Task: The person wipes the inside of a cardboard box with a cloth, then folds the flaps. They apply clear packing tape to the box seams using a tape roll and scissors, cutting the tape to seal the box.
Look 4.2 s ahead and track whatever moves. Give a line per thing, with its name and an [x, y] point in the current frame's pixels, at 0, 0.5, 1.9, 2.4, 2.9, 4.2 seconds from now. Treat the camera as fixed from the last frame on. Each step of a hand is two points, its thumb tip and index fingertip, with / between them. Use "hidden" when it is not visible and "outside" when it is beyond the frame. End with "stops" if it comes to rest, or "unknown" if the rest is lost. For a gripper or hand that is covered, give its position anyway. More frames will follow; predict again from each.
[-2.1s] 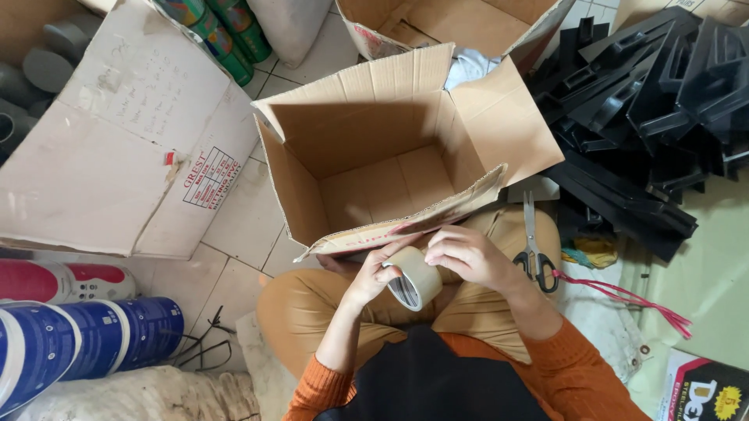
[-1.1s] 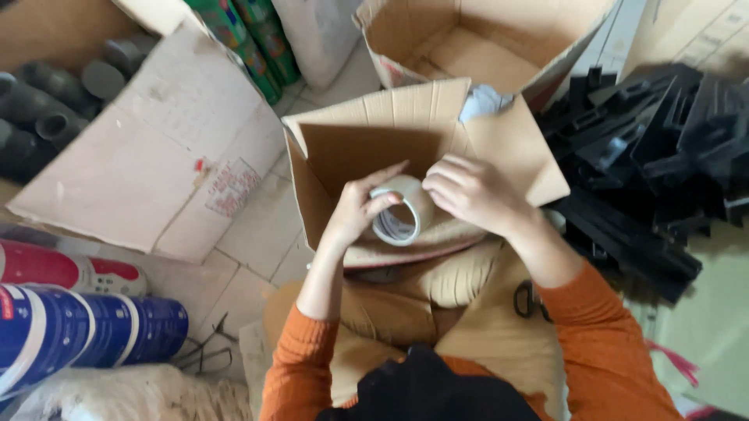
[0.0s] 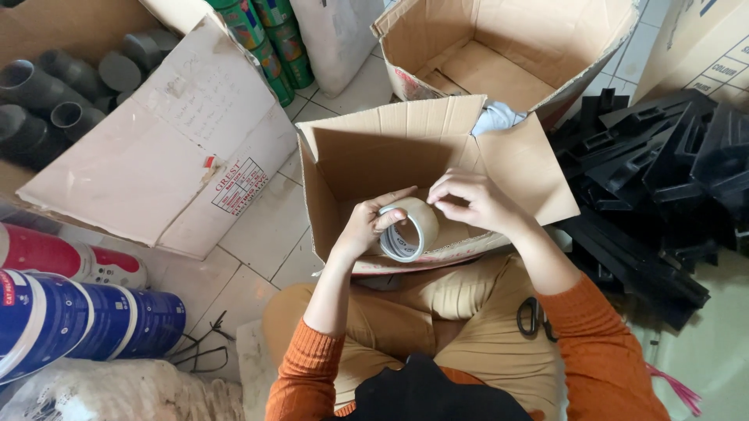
roll of clear packing tape: [407, 229] [405, 229] [403, 216] [401, 212] stops
left hand: [409, 212]/[412, 191] [405, 207]/[412, 187] [419, 238]/[406, 173] [412, 232]/[400, 172] [416, 235]/[407, 182] [422, 237]/[397, 185]
right hand: [436, 204]/[433, 205] [424, 203]/[428, 207] [419, 189]/[423, 198] [422, 204]/[422, 203] [420, 201]/[424, 207] [418, 188]/[423, 190]

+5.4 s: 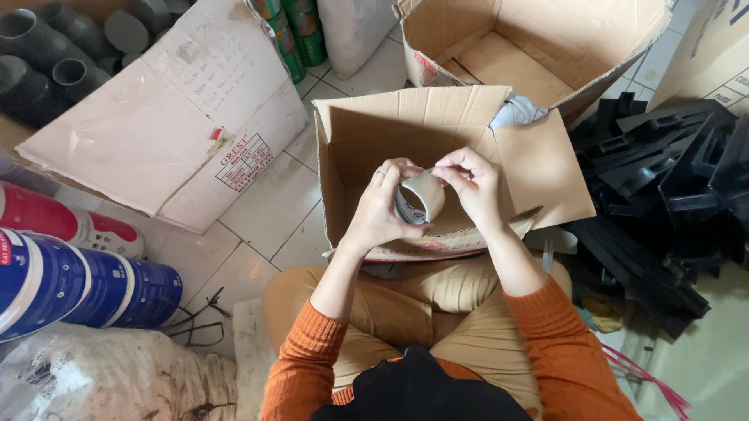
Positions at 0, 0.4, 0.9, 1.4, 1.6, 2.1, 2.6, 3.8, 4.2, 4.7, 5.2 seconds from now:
roll of clear packing tape: [419, 198] [434, 206] [414, 196] [395, 185] [385, 201] [370, 271] [359, 261] [352, 243] [351, 253] [328, 247] [347, 227]
left hand: [432, 231]/[417, 176] [434, 212]/[424, 182] [420, 170]/[410, 166] [378, 147]/[374, 150] [330, 133]/[326, 139] [285, 206]/[281, 214] [276, 225]/[275, 233] [284, 187]/[277, 183] [267, 179]/[262, 166] [258, 156]/[260, 141] [274, 140]/[277, 126]
right hand: [436, 165]/[439, 165] [423, 166]/[422, 172] [434, 211]/[444, 124] [389, 208]/[408, 169] [380, 222]/[406, 185] [377, 303]/[384, 263] [377, 274]/[368, 248] [361, 257]/[352, 230] [359, 262]/[365, 244] [335, 262]/[340, 252] [355, 236]/[361, 219]

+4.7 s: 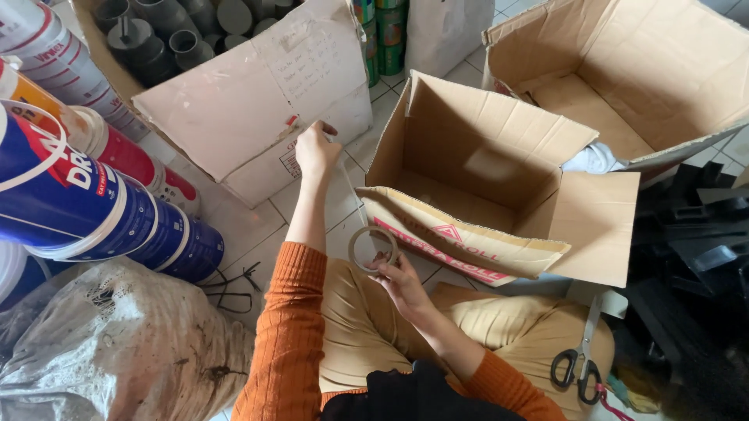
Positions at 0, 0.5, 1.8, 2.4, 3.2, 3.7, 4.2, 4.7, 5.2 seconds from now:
roll of clear packing tape: [373, 250] [396, 235] [398, 234] [398, 231] [397, 247] [396, 248] [395, 253] [394, 256] [401, 258]
left hand: [328, 150]/[334, 137] [346, 138]/[352, 126] [395, 130]/[397, 119] [392, 124]/[394, 104] [365, 57]/[365, 56] [399, 149]/[390, 146] [422, 171]/[419, 163] [363, 205]/[386, 190] [368, 209]/[391, 197]
right hand: [378, 267]/[384, 257] [403, 246]/[410, 231] [400, 249]/[410, 232] [401, 247]/[411, 230] [404, 260]/[406, 245] [395, 261]/[404, 242] [396, 265]/[406, 247] [400, 269]/[408, 252] [414, 267]/[414, 257]

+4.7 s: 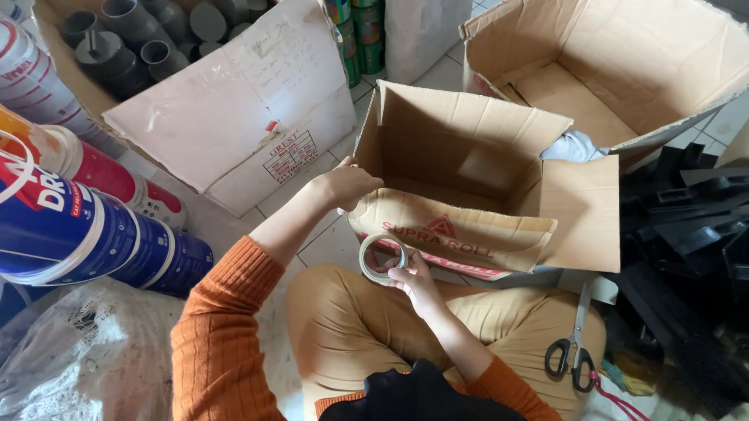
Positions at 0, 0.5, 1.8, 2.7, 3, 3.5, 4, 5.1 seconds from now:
roll of clear packing tape: [383, 258] [390, 259] [385, 242] [383, 245] [405, 244] [500, 264] [618, 281] [648, 285]
left hand: [349, 208]/[371, 192] [354, 212]/[376, 199] [361, 203]/[361, 196] [364, 193]/[370, 188] [365, 207]/[370, 197] [362, 215]/[359, 203] [367, 215]/[364, 205] [552, 278]/[562, 246]
right hand: [389, 270]/[397, 253] [403, 268]/[404, 258] [393, 264]/[405, 221] [382, 265]/[386, 256] [398, 268]/[415, 260] [474, 283]/[491, 283] [573, 279]/[606, 293] [586, 271]/[613, 295]

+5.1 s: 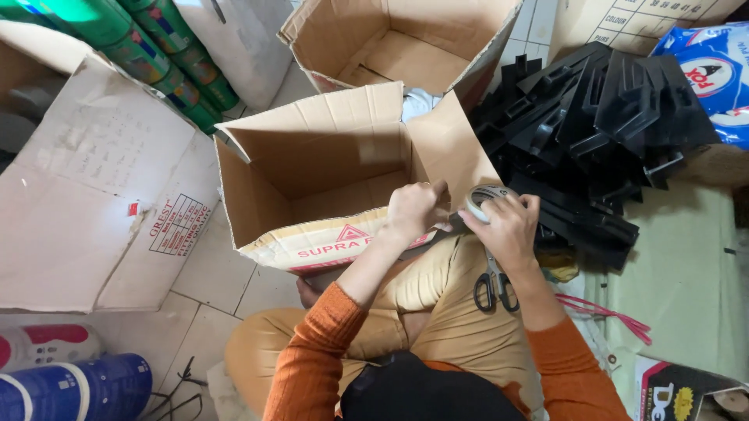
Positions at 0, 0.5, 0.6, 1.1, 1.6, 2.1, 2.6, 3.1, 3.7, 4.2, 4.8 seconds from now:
roll of clear packing tape: [486, 205] [476, 223] [472, 224] [445, 248] [445, 248] [445, 248] [478, 232] [468, 189] [447, 158] [450, 164] [444, 135]
left hand: [446, 225]/[441, 194] [443, 215]/[437, 211] [443, 216]/[437, 211] [444, 217]/[440, 209] [442, 222]/[441, 200] [444, 219]/[441, 200] [446, 222]/[438, 198] [445, 216]/[441, 204] [441, 211]/[438, 202] [446, 215]/[441, 206] [428, 220]/[421, 212]
right hand: [458, 209]/[487, 219] [467, 232]/[491, 227] [469, 238]/[488, 231] [485, 196]/[492, 185] [457, 206]/[447, 199] [449, 265]/[448, 261] [473, 260]/[482, 249] [469, 211]/[481, 186] [442, 181]/[460, 155] [447, 156]/[437, 139] [446, 117]/[453, 108]

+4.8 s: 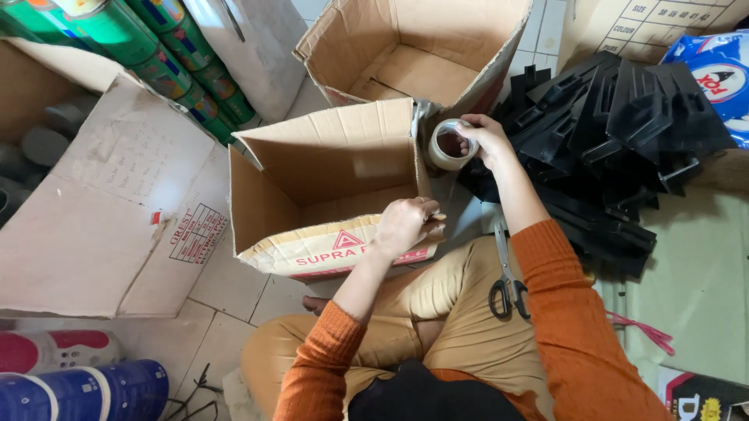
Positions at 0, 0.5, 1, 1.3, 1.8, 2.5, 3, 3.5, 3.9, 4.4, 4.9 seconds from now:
roll of clear packing tape: [453, 144] [433, 159] [419, 136] [413, 121] [406, 111] [400, 101] [392, 127] [404, 196] [395, 210] [403, 207] [411, 206]
Supra Roll cardboard box: [334, 191] [305, 200] [296, 204] [286, 208] [291, 202] [297, 194] [283, 195] [311, 178] [300, 184] [309, 182] [312, 181]
left hand: [438, 227]/[432, 219] [407, 255]/[398, 246] [386, 265]/[379, 255] [378, 280]/[369, 273] [385, 242]/[394, 225] [392, 212]/[374, 166] [365, 231]/[377, 195] [309, 259]/[326, 257] [373, 255]/[355, 204] [392, 237]/[373, 196] [387, 222]/[380, 197]
right hand: [455, 127]/[462, 118] [432, 150]/[425, 127] [430, 128]/[436, 92] [426, 106]/[422, 81] [415, 99]/[413, 88] [411, 92]/[410, 80] [398, 115]/[396, 102] [415, 187]/[411, 174] [402, 191]/[406, 187] [397, 201]/[393, 186] [406, 191]/[404, 178]

